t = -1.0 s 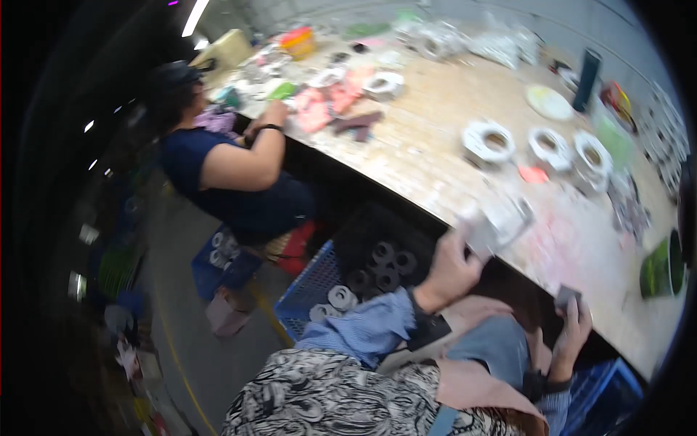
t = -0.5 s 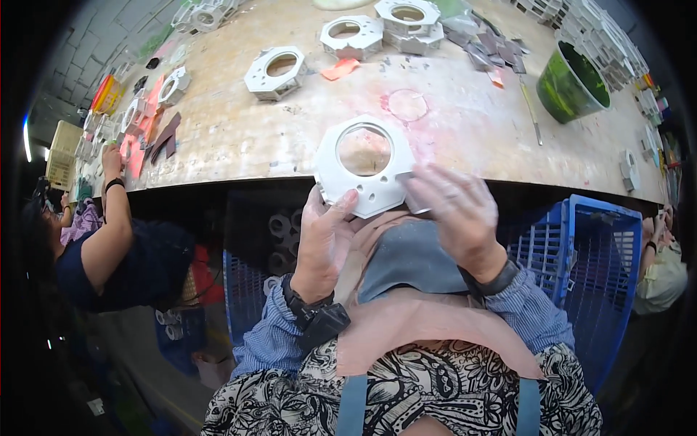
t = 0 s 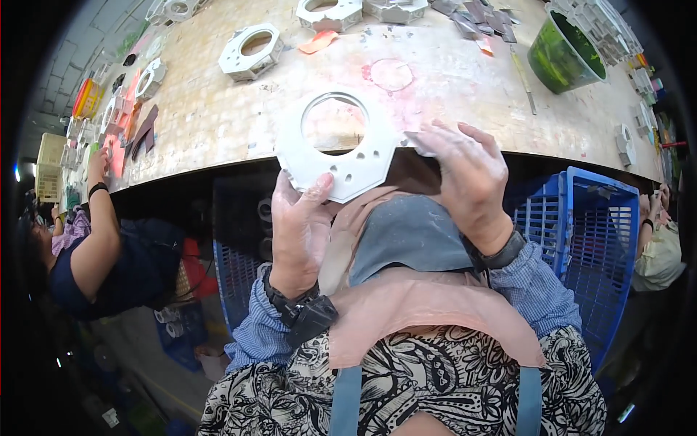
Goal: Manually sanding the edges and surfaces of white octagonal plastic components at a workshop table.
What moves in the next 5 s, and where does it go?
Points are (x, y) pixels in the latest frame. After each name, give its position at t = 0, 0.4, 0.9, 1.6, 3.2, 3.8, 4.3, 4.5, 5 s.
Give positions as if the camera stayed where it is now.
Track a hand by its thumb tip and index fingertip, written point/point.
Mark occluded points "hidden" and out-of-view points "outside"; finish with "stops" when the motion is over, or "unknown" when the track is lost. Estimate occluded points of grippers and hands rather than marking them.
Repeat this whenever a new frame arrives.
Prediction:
white octagonal plastic component: (335, 144) (339, 148) (376, 150) (372, 181) (371, 164) (357, 152) (372, 95) (371, 84) (371, 84)
small gray sandpaper piece: (418, 143) (414, 174) (430, 147) (415, 169) (434, 163) (457, 218) (477, 213) (483, 207) (464, 201)
left hand: (328, 175)/(320, 143) (331, 181)/(332, 147) (311, 180)/(363, 159) (361, 195)/(370, 178) (361, 188)/(362, 173) (348, 172)/(357, 156) (334, 78)/(346, 78) (350, 92)/(321, 76) outside
right hand: (446, 155)/(425, 140) (427, 167)/(405, 155) (442, 136)/(422, 127) (432, 180)/(414, 160) (453, 177)/(445, 156) (466, 219)/(457, 208) (483, 214)/(471, 205) (488, 207)/(475, 196) (472, 199)/(460, 198)

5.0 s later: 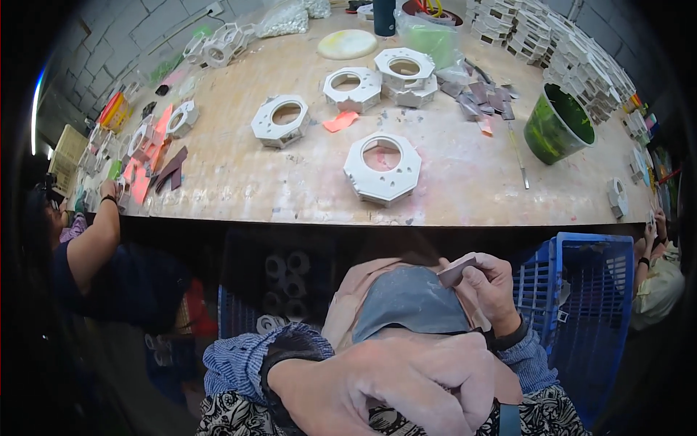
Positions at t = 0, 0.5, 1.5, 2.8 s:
small gray sandpaper piece: (456, 271) (445, 275) hidden (441, 258)
left hand: outside outside (282, 322)/(302, 322) outside
right hand: (463, 270)/(452, 269) (454, 271)/(444, 273) (438, 267)/(431, 265) (444, 259)/(436, 255)

